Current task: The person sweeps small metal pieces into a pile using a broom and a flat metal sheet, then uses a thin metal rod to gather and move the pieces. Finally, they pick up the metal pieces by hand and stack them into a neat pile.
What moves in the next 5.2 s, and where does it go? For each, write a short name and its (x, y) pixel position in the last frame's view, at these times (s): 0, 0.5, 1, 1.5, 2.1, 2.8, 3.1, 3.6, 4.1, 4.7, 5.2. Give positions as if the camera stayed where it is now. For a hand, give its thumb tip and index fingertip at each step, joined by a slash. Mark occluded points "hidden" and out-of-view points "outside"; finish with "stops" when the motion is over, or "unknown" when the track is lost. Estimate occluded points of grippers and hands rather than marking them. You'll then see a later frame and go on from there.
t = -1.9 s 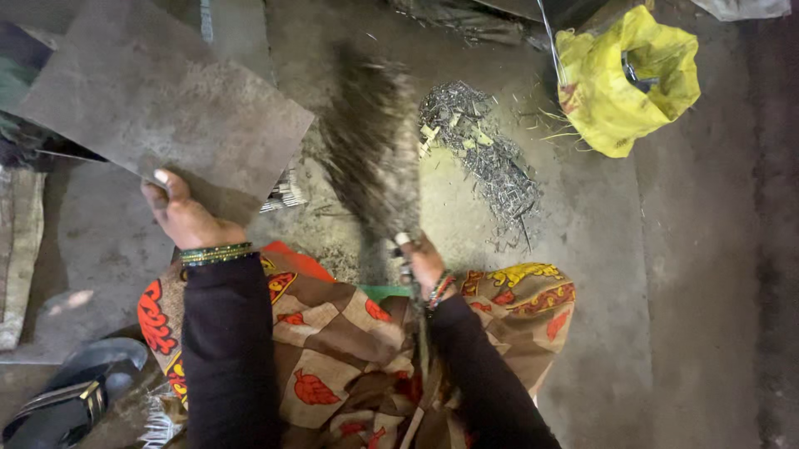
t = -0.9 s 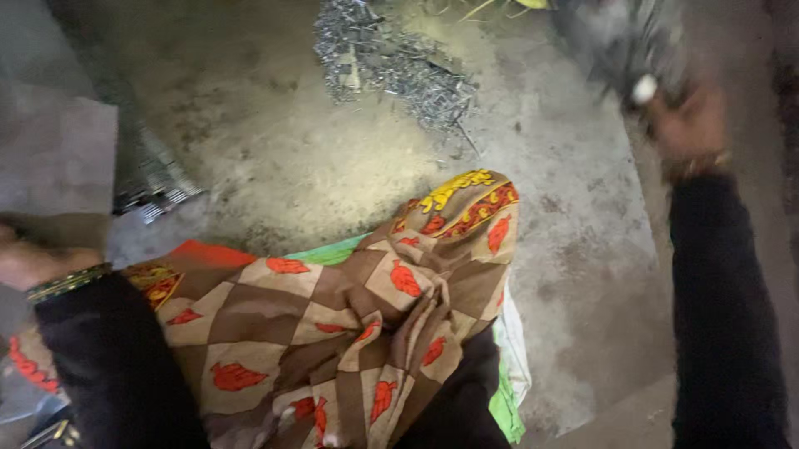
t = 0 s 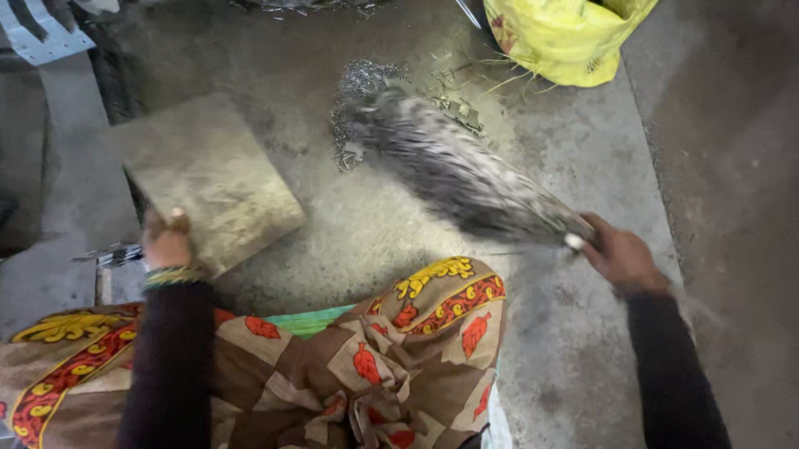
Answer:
palm-leaf hand broom: (474, 181) (539, 200) (442, 153) (476, 151) (573, 213) (559, 220) (556, 214) (558, 224) (638, 225) (496, 147) (401, 68)
flat rectangular metal sheet: (208, 181) (294, 122) (349, 107) (349, 130) (369, 139) outside outside outside (346, 133) (294, 214) (279, 223)
heap of metal offcuts and pins: (393, 110) (415, 115) (374, 98) (361, 110) (383, 116) outside outside outside stops
small pile of fine metal bits: hidden hidden hidden hidden hidden (401, 78) (401, 78) (401, 78) (401, 78) (401, 78) (378, 114)
left hand: (186, 224)/(183, 204) (271, 122)/(251, 124) (334, 131)/(324, 140) (316, 141)/(307, 142) (339, 155)/(335, 148) outside outside outside (316, 151)/(309, 140) (270, 249)/(274, 238) (264, 245)/(242, 260)
right hand: (581, 245)/(581, 216) (580, 307)/(587, 301) (502, 243)/(505, 230) (550, 250)/(560, 229) (564, 304)/(597, 302) (547, 299)/(578, 297) (544, 299)/(576, 295) (552, 300)/(581, 298) (625, 329)/(661, 319) (556, 238)/(565, 216) (475, 133)/(462, 97)

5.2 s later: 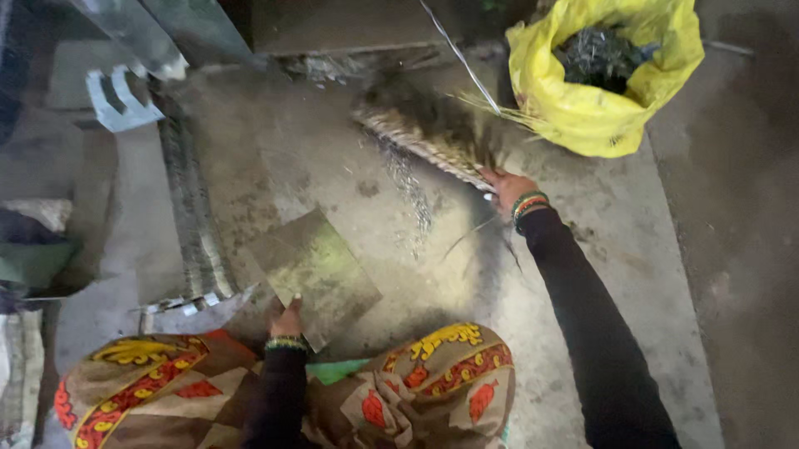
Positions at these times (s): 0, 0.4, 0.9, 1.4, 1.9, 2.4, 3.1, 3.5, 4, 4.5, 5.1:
palm-leaf hand broom: (427, 143) (420, 168) (389, 110) (505, 225) (444, 234) (437, 218) (496, 248) (477, 271) (516, 259) (600, 302) (591, 288)
flat rectangular metal sheet: (312, 274) (314, 282) (311, 275) (309, 249) (372, 205) (367, 238) (360, 243) (355, 243) (355, 246) (479, 131) (420, 137)
small pile of fine metal bits: (406, 181) (395, 205) (401, 203) (401, 203) (388, 215) (374, 227) (368, 231) (367, 236) (366, 239) (503, 115) hidden
left hand: (297, 295)/(277, 307) (297, 293)/(287, 287) (291, 289)/(278, 283) (285, 256)/(272, 262) (350, 213)/(338, 214) (352, 255)/(338, 252) (345, 256)/(333, 250) (333, 248)/(320, 246) (342, 247)/(331, 249) (461, 140)/(452, 144) (385, 169)/(388, 147)
right hand: (495, 201)/(483, 169) (524, 204)/(493, 181) (471, 131)/(447, 109) (594, 299)/(596, 258) (519, 318)/(523, 291) (541, 277)/(530, 240) (587, 327)/(585, 288) (571, 355)/(567, 323) (601, 351)/(606, 314) (599, 394)/(620, 386) (632, 408)/(653, 385)

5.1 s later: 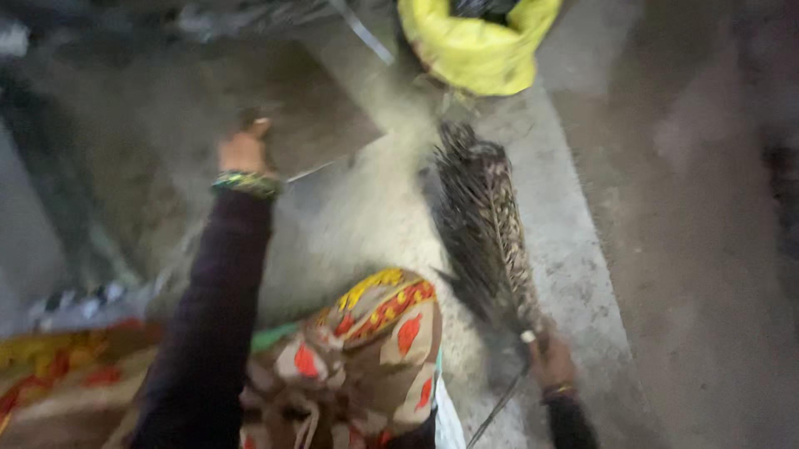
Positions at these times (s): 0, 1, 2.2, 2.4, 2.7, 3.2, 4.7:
palm-leaf hand broom: (484, 237) (354, 127) (628, 104) (565, 103) (553, 124) (590, 244) (616, 267)
flat rectangular metal sheet: (297, 110) (194, 268) (431, 122) (474, 248) (465, 260) (459, 275) (457, 284)
left hand: (264, 147)/(264, 124) (186, 291)/(170, 296) (426, 151)/(408, 142) (457, 255)/(446, 254) (447, 269)/(438, 266) (448, 283)/(433, 270) (446, 295)/(438, 285)
right hand: (527, 335)/(542, 311) (438, 190)/(428, 165) (616, 177)/(648, 158) (578, 157)/(592, 138) (583, 190)/(584, 176) (618, 310)/(629, 288) (654, 350)/(668, 328)

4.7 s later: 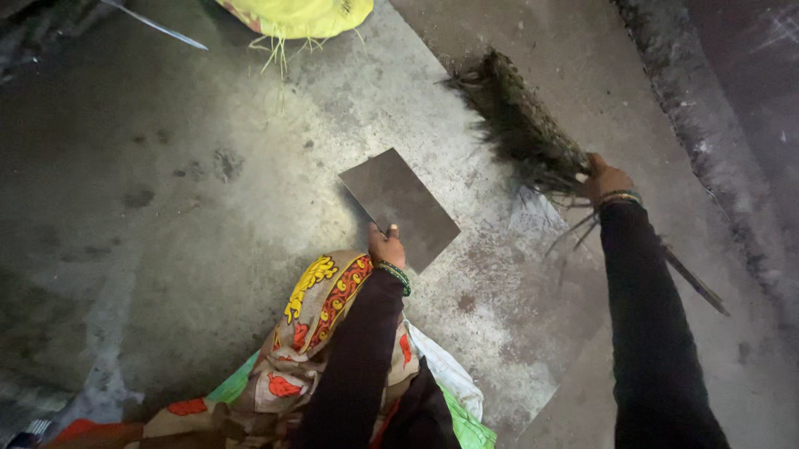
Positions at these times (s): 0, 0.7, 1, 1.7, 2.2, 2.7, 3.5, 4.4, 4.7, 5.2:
palm-leaf hand broom: (531, 125) (533, 193) (517, 131) (506, 115) (474, 87) (480, 94) (455, 82) (540, 112) (517, 146) (478, 63)
right hand: (586, 183)/(592, 158) (519, 253)/(532, 240) (534, 198)/(550, 183) (559, 170)/(564, 149) (533, 139)/(534, 123) (541, 147)/(542, 127) (504, 145)/(505, 125) (589, 177)/(590, 158) (556, 221)/(566, 199) (524, 132)/(531, 106)

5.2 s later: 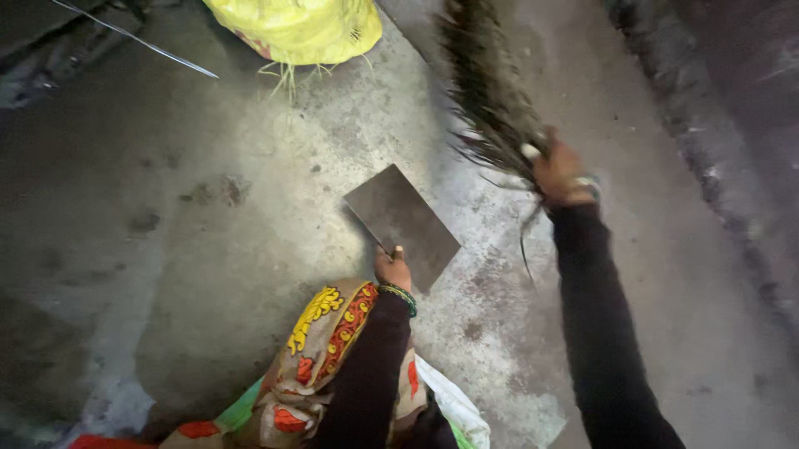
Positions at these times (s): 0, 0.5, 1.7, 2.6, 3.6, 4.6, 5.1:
palm-leaf hand broom: (493, 87) (516, 92) (562, 125) (541, 101) (569, 122) (535, 100) (584, 154)
flat rectangular metal sheet: (402, 227) (398, 222) (474, 86) (475, 84) (477, 84) (468, 80) (471, 95)
metal bits with flat tabs: hidden hidden (507, 61) (490, 77) (482, 74) (473, 77) (477, 95)
left hand: (400, 246)/(391, 241) (397, 245)/(387, 243) (477, 102)/(466, 99) (476, 98)/(464, 97) (475, 98)/(464, 98) (470, 94)/(458, 96) (454, 112)/(435, 107)
right hand: (538, 158)/(546, 132) (568, 148)/(573, 125) (605, 185)/(611, 166) (598, 176)/(602, 154) (618, 201)/(627, 174) (570, 180)/(577, 159) (587, 260)/(609, 240)

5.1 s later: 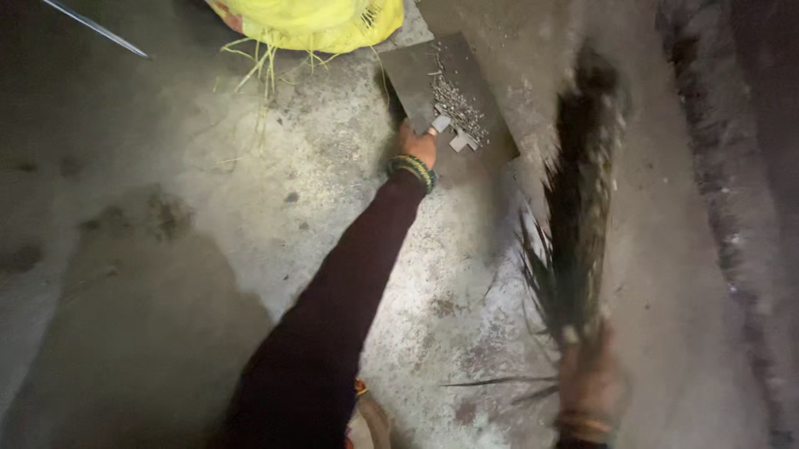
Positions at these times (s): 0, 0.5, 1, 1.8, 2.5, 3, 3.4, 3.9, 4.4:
palm-leaf hand broom: (577, 206) (511, 230) (513, 249) (506, 247) (497, 217) stops
flat rectangular metal sheet: (449, 106) (325, 143) outside (412, 239) (416, 232) stops
metal bits with flat tabs: (456, 110) (323, 126) outside hidden hidden hidden hidden hidden hidden
long thin metal rod strips: (97, 29) (97, 29) (97, 29) (97, 29) outside outside outside outside (273, 156)
left hand: (427, 128)/(405, 118) (280, 148)/(273, 123) outside (384, 220)/(364, 198) outside/(29, 431) (5, 424)/(15, 396) outside (46, 443)/(92, 405) outside/(138, 432)
right hand: (567, 334)/(596, 314) (463, 340)/(493, 321) (463, 327)/(501, 312) (450, 332)/(498, 301) (68, 116)/(24, 39) (51, 308)/(46, 295) outside outside/(230, 414) (439, 331)/(435, 282)

